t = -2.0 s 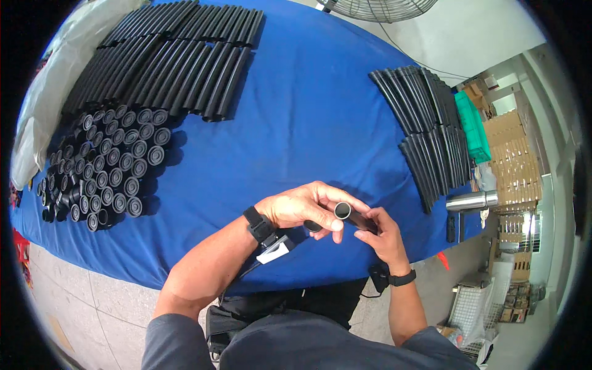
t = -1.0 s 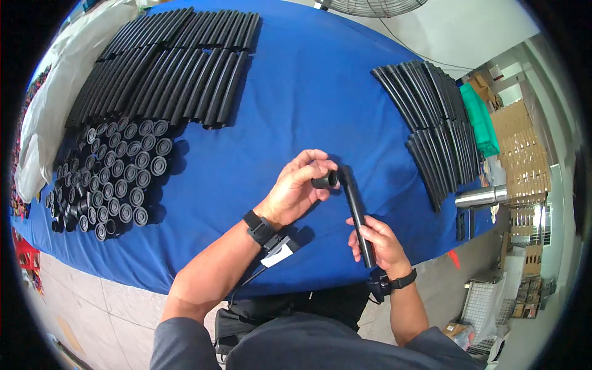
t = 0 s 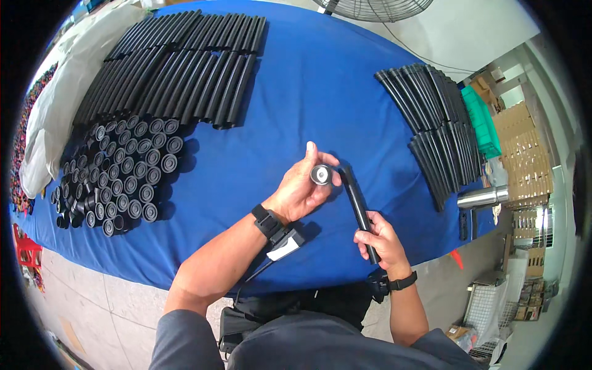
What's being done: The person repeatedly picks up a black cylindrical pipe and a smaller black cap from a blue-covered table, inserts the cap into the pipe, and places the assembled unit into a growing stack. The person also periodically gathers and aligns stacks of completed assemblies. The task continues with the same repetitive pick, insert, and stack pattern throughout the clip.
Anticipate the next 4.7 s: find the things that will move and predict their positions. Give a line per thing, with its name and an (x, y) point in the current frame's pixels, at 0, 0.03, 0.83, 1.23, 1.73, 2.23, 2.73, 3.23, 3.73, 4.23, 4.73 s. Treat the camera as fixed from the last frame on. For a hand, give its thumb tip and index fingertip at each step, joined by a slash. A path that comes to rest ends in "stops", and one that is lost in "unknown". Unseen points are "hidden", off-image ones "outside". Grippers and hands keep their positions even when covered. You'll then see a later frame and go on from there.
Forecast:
black pipe: (362, 214) (362, 213) (340, 223) (339, 221) (340, 222) (340, 221) (332, 202) (315, 218) (310, 216) (319, 195) (316, 175)
black round cap: (321, 175) (321, 174) (312, 170) hidden hidden hidden (313, 158) (293, 165) (286, 168) (294, 143) (281, 137)
left hand: (305, 141)/(331, 166) (304, 141)/(330, 165) (311, 138)/(323, 175) (312, 141)/(321, 175) (315, 144)/(321, 176) (317, 144)/(323, 176) (269, 120)/(310, 135) (286, 137)/(299, 161) (275, 136)/(294, 159) (281, 132)/(302, 130) (266, 124)/(297, 123)
right hand: (360, 227)/(354, 221) (360, 228)/(355, 221) (352, 238)/(333, 237) (350, 241)/(340, 238) (347, 243)/(341, 234) (344, 243)/(349, 226) (339, 233)/(338, 227) (322, 257)/(320, 224) (317, 253)/(319, 221) (331, 238)/(339, 207) (341, 213)/(373, 200)

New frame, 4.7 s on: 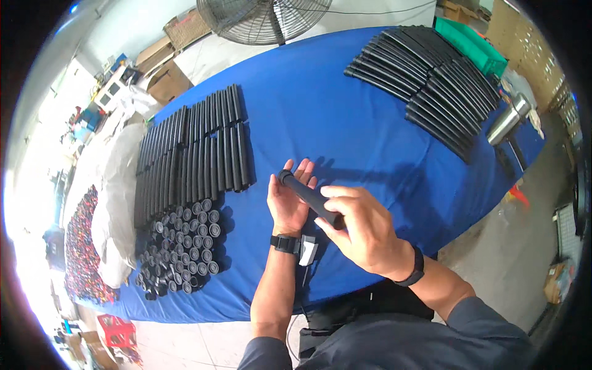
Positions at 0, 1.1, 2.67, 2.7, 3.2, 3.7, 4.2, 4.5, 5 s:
black pipe: (311, 197) (325, 231) (344, 219) (345, 221) (352, 224) (357, 213) stops
black round cap: (285, 177) (294, 196) (303, 189) (303, 189) (304, 189) (313, 186) (321, 182) stops
left hand: (269, 173)/(293, 160) (290, 178)/(291, 167) (313, 180)/(314, 185) (312, 180)/(313, 185) (315, 181)/(316, 185) (330, 179)/(330, 182) (339, 184)/(334, 175) stops
right hand: (324, 222)/(331, 204) (336, 248)/(328, 255) (367, 236)/(362, 239) (368, 235)/(362, 237) (382, 229)/(365, 246) (385, 225)/(378, 231) (385, 220)/(382, 224) (386, 221)/(381, 225) (381, 226)/(378, 225)

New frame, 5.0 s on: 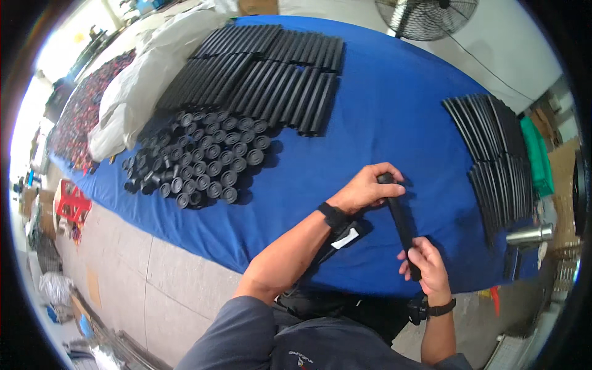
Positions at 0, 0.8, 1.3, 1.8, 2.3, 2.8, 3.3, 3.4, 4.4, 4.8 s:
black pipe: (401, 225) (397, 229) (402, 229) (399, 221) (398, 219) (396, 219) (495, 133) (498, 122) hidden hidden
black round cap: (385, 179) (373, 177) (378, 177) (376, 173) (373, 171) (371, 176) (482, 94) (490, 96) hidden hidden
left hand: (402, 190)/(400, 183) (388, 175)/(383, 181) (395, 178)/(390, 184) (394, 173)/(389, 182) (390, 169)/(386, 177) (384, 176)/(383, 179) (382, 172)/(382, 169) (382, 174)/(383, 172) (376, 177)/(377, 180) (389, 179)/(387, 182)
right hand: (412, 247)/(406, 244) (414, 243)/(403, 257) (420, 252)/(400, 259) (412, 248)/(406, 249) (406, 253)/(408, 249) (404, 246)/(408, 238) (496, 156)/(500, 156) (502, 145)/(507, 146) (507, 154)/(514, 154) (518, 327)/(521, 326)

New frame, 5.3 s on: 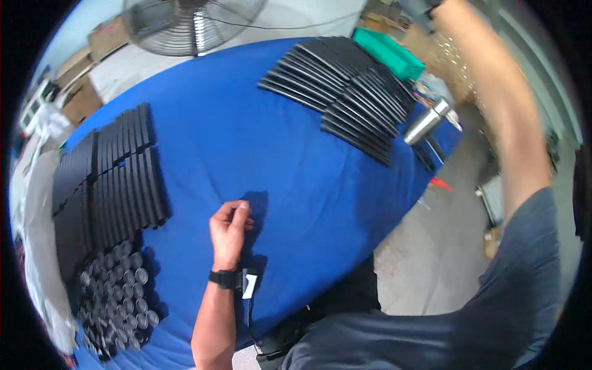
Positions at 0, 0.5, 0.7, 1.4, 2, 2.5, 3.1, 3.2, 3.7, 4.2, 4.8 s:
left hand: (244, 203)/(249, 205) (245, 208)/(247, 209) (248, 205)/(250, 208) (87, 235)/(75, 230) (88, 240)/(77, 233) (84, 240)/(72, 234) (86, 241)/(72, 235) (88, 238)/(72, 231) (88, 241)/(73, 235) (90, 238)/(76, 238) (93, 234)/(75, 233)
right hand: outside (228, 135)/(230, 139) (228, 134)/(230, 141) (225, 140)/(228, 144) (224, 142)/(226, 143) (221, 142)/(222, 145) (222, 143)/(224, 144) (224, 142)/(226, 143) stops

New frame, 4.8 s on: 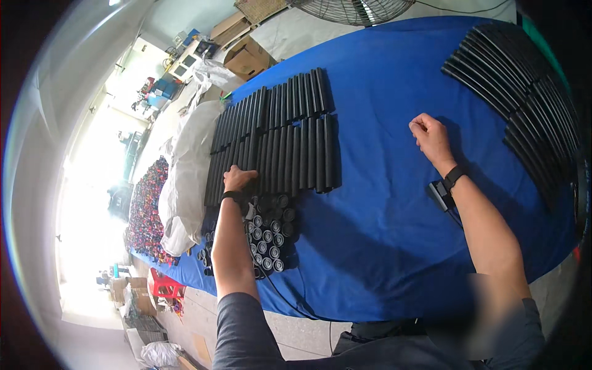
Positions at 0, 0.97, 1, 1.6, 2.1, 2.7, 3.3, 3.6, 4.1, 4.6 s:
bunch of three black pipes: (243, 161) (240, 156) (240, 154) (381, 217) (405, 221) (412, 219) (411, 224) (410, 221) (404, 233) (399, 238)
left hand: (255, 175)/(235, 169) (244, 173)/(232, 162) (243, 172)/(231, 163) (368, 245)/(354, 224) (388, 253)/(371, 216) (411, 256)/(387, 216) (398, 284)/(416, 259) (425, 251)/(402, 215) (376, 255)/(403, 220) (372, 255)/(397, 216)
right hand: (411, 123)/(413, 128) (411, 124)/(413, 128) (411, 124)/(413, 128) (431, 141)/(431, 136) (430, 162)/(429, 160) (414, 186)/(408, 174) (404, 193)/(392, 174) (405, 198)/(393, 179) (414, 192)/(409, 189) (432, 161)/(428, 143)

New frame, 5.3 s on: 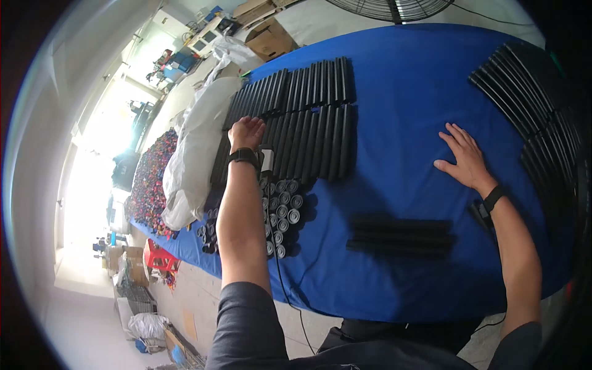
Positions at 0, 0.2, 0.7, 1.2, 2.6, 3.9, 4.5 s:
bunch of four black pipes: (269, 93) (269, 93) (272, 91) (271, 92) (274, 91) (414, 203) (413, 211)
left hand: (242, 119)/(249, 117) (251, 117)/(260, 118) (250, 118)/(258, 121) (251, 114)/(258, 117) (268, 115)/(259, 120) (349, 171)/(363, 180) (349, 183)/(357, 180)
right hand: (439, 163)/(444, 134) (441, 164)/(446, 135) (441, 167)/(447, 136) (442, 166)/(447, 136) (439, 161)/(443, 135) (431, 169)/(426, 154) (426, 197)/(422, 184)

